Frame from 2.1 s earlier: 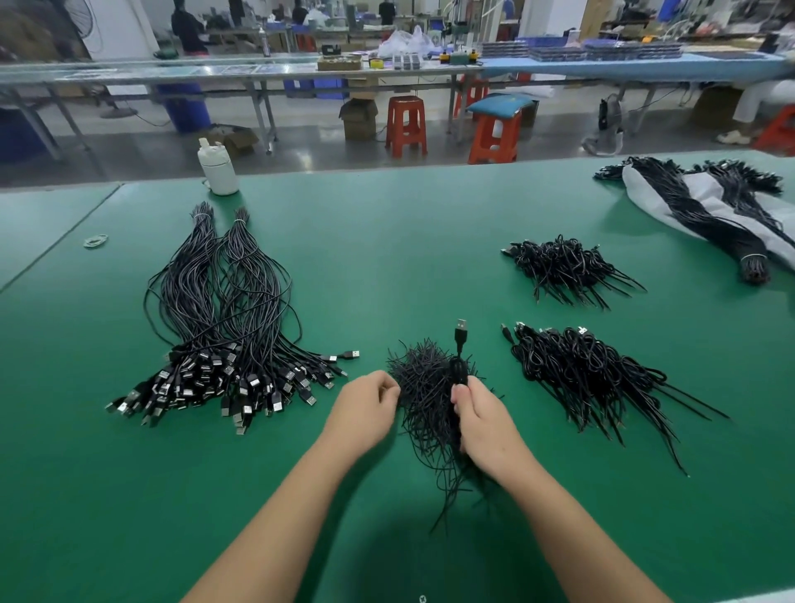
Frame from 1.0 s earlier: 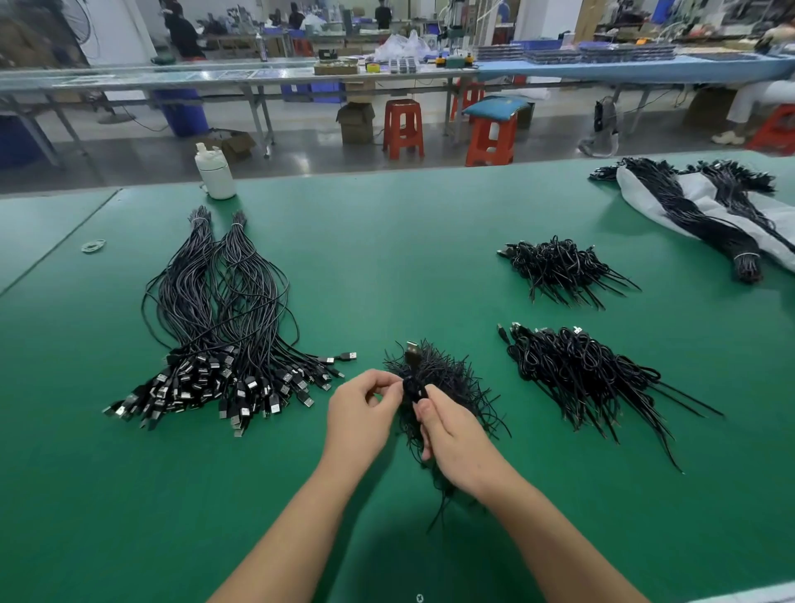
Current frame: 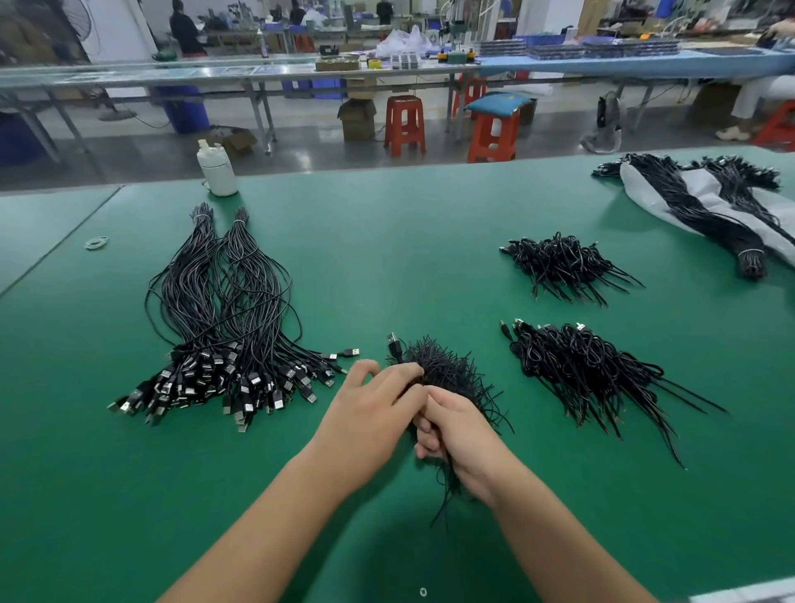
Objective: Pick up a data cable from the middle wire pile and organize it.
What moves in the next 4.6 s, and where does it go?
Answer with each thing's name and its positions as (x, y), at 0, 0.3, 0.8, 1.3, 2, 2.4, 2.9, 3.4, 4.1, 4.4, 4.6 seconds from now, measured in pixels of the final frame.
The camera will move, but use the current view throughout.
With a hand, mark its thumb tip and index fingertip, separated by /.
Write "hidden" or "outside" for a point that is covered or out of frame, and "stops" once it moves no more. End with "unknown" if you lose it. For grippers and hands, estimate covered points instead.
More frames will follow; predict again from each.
black USB cable: (417, 392) (419, 388) (410, 406) (404, 415) (405, 426) (400, 429) (404, 409) (419, 404) (423, 406) (415, 395) (414, 387)
black twist tie: (421, 390) (423, 387) (418, 394) (407, 404) (403, 414) (400, 420) (397, 393) (408, 388) (408, 379) (395, 368) (404, 381)
left hand: (400, 401)/(415, 402) (399, 401)/(416, 398) (404, 389)/(410, 394) (399, 399)/(404, 406) (412, 406)/(408, 424) (398, 424)/(397, 429) (405, 406)/(397, 404) (403, 396)/(400, 397) (407, 394)/(405, 397) (397, 384)/(397, 390) (399, 388)/(397, 392)
right hand: (411, 396)/(411, 412) (415, 391)/(414, 409) (418, 397)/(413, 425) (403, 420)/(411, 417) (410, 424)/(420, 425) (399, 434)/(417, 432) (415, 398)/(407, 381) (419, 380)/(409, 383) (415, 378)/(414, 370) (413, 397)/(402, 372) (414, 393)/(404, 389)

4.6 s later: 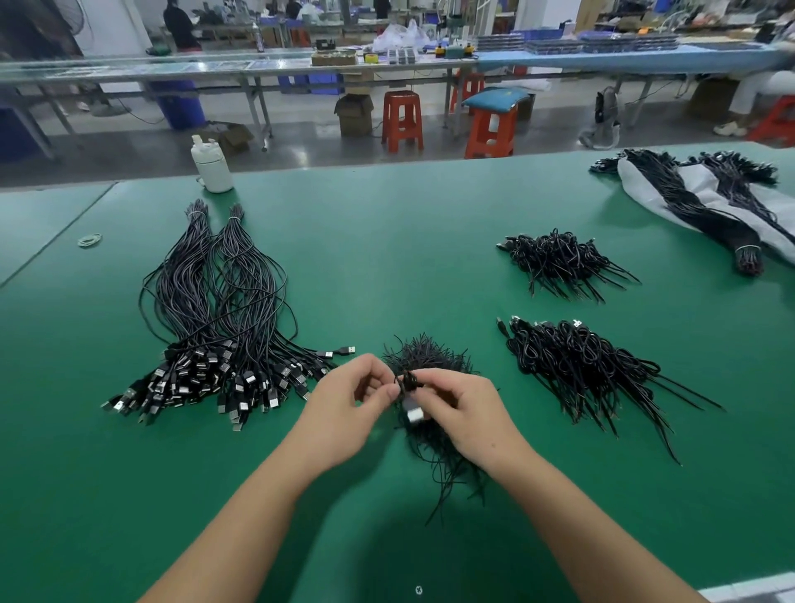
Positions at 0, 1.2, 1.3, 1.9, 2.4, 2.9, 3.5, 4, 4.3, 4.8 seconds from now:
black USB cable: (409, 385) (523, 320) (539, 314) (523, 324) (525, 331) (525, 331) (525, 331) hidden hidden hidden
black USB cable: hidden hidden hidden hidden hidden hidden (358, 372) (416, 341) (409, 365) (362, 416)
left hand: (394, 386)/(392, 391) (332, 406)/(333, 378) (332, 406)/(332, 377) (330, 410)/(330, 394) (331, 410)/(332, 397) (334, 374)/(338, 360) (409, 401)/(407, 406) (394, 312)/(405, 307) (409, 339)/(444, 352) (398, 381)/(411, 422)
right hand: (409, 392)/(399, 388) (526, 324)/(533, 344) (543, 317)/(556, 336) (518, 325)/(548, 330) (489, 367)/(491, 389) (496, 367)/(497, 390) (505, 360)/(495, 372) (418, 353)/(407, 384) (407, 371)/(403, 404) (402, 390)/(412, 423)

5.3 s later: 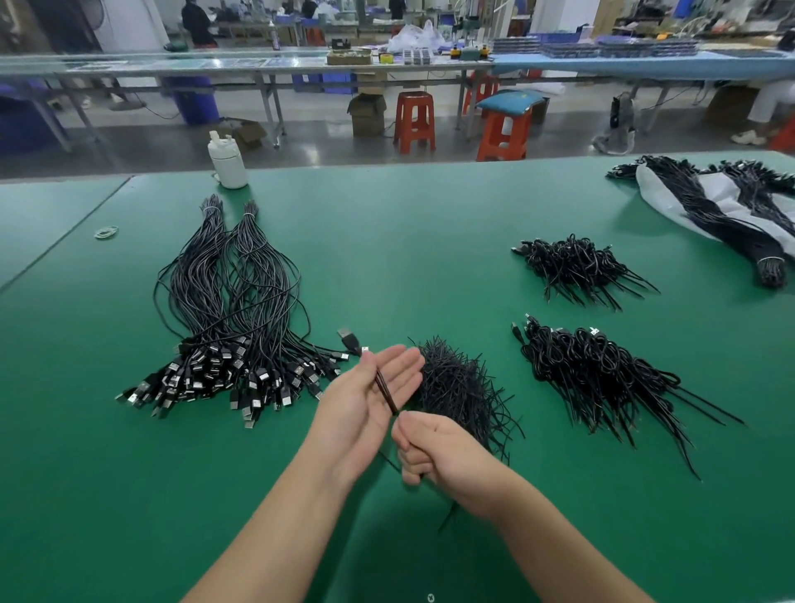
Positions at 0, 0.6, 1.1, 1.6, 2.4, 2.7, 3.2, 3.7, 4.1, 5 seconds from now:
black USB cable: (388, 397) (391, 395) (386, 408) (377, 389) (391, 397) (400, 396) (400, 404) (451, 379) (453, 387) (429, 395)
left hand: (374, 354)/(408, 355) (379, 389)/(387, 414) (364, 353)/(392, 370) (371, 394)/(382, 427) (386, 362)/(414, 378) (391, 372)/(383, 407) (404, 391)/(388, 404) (404, 393)/(404, 397) (395, 420)/(393, 425) (412, 412)/(415, 411)
right hand: (396, 410)/(405, 446) (399, 391)/(398, 422) (395, 391)/(397, 418) (385, 377)/(383, 404) (376, 414)/(377, 379) (394, 404)/(397, 392) (398, 420)/(393, 406) (449, 385)/(445, 408) (459, 396)/(451, 418) (430, 404)/(439, 426)

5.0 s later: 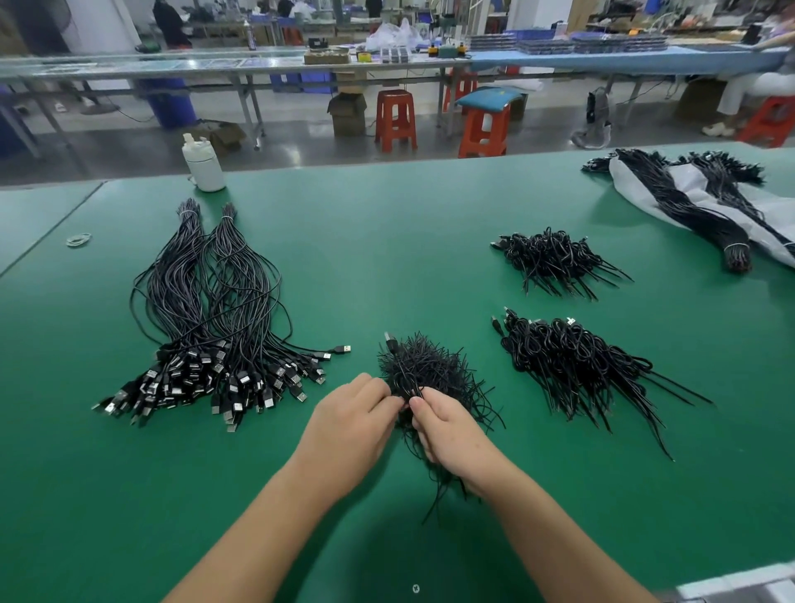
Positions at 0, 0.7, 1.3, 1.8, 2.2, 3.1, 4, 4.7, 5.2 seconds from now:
black USB cable: (409, 389) (400, 405) (404, 422) (403, 425) (396, 413) (403, 386) stops
black twist tie: (405, 402) (405, 397) (404, 409) (403, 419) (394, 395) (392, 381) (400, 385) (390, 371) (399, 382)
left hand: (392, 407)/(395, 406) (396, 395)/(402, 401) (411, 397)/(404, 419) (400, 411)/(399, 414) (396, 400)/(393, 403) (384, 381)/(385, 387) (393, 385)/(394, 391) (390, 390)/(393, 393) (393, 386)/(391, 385)
right hand: (411, 399)/(419, 419) (394, 410)/(411, 428) (402, 418)/(408, 422) (393, 426)/(412, 427) (415, 400)/(401, 388) (402, 396)/(384, 370) (404, 376)/(403, 358) (411, 385)/(390, 370) (402, 379)/(398, 395)

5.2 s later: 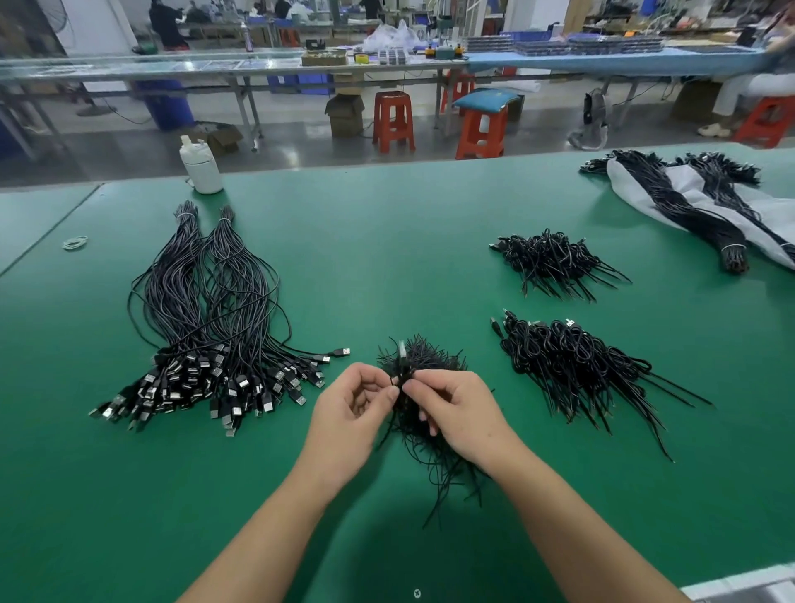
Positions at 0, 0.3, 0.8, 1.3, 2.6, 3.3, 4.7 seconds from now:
black USB cable: (404, 393) (411, 406) (425, 405) (504, 327) (504, 349) stops
black USB cable: hidden hidden hidden hidden (329, 352) (380, 392) (399, 360)
left hand: (393, 390)/(392, 389) (393, 391)/(399, 391) (401, 395)/(405, 383) (305, 409)/(303, 399) (332, 370)/(329, 342) (385, 402)/(377, 407) (400, 327)/(442, 321)
right hand: (403, 383)/(399, 399) (409, 383)/(401, 403) (423, 387)/(416, 405) (505, 332)/(522, 349) (490, 364)/(493, 391) (493, 360)/(494, 390) (404, 370)/(400, 407)

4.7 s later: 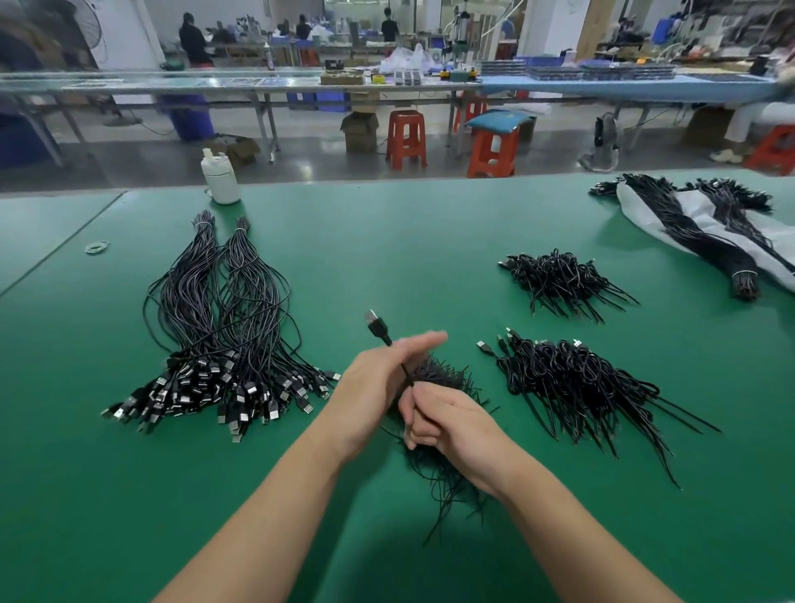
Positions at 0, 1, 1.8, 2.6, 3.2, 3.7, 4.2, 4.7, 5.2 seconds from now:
black USB cable: (406, 373) (349, 428) (360, 406) (375, 392) (359, 403) (364, 429) (377, 437) (387, 432) (386, 416)
left hand: (408, 341)/(450, 336) (350, 363)/(373, 393) (360, 424)/(359, 454) (361, 390)/(383, 378) (357, 363)/(378, 379) (383, 397)/(405, 426) (394, 423)/(408, 458) (399, 425)/(403, 469) (370, 399)/(388, 424)
right hand: (411, 383)/(406, 420) (384, 394)/(395, 424) (369, 380)/(376, 405) (389, 400)/(382, 424) (355, 431)/(355, 390) (352, 452)/(364, 439) (371, 464)/(391, 447) (390, 463)/(408, 449) (388, 435)/(400, 425)

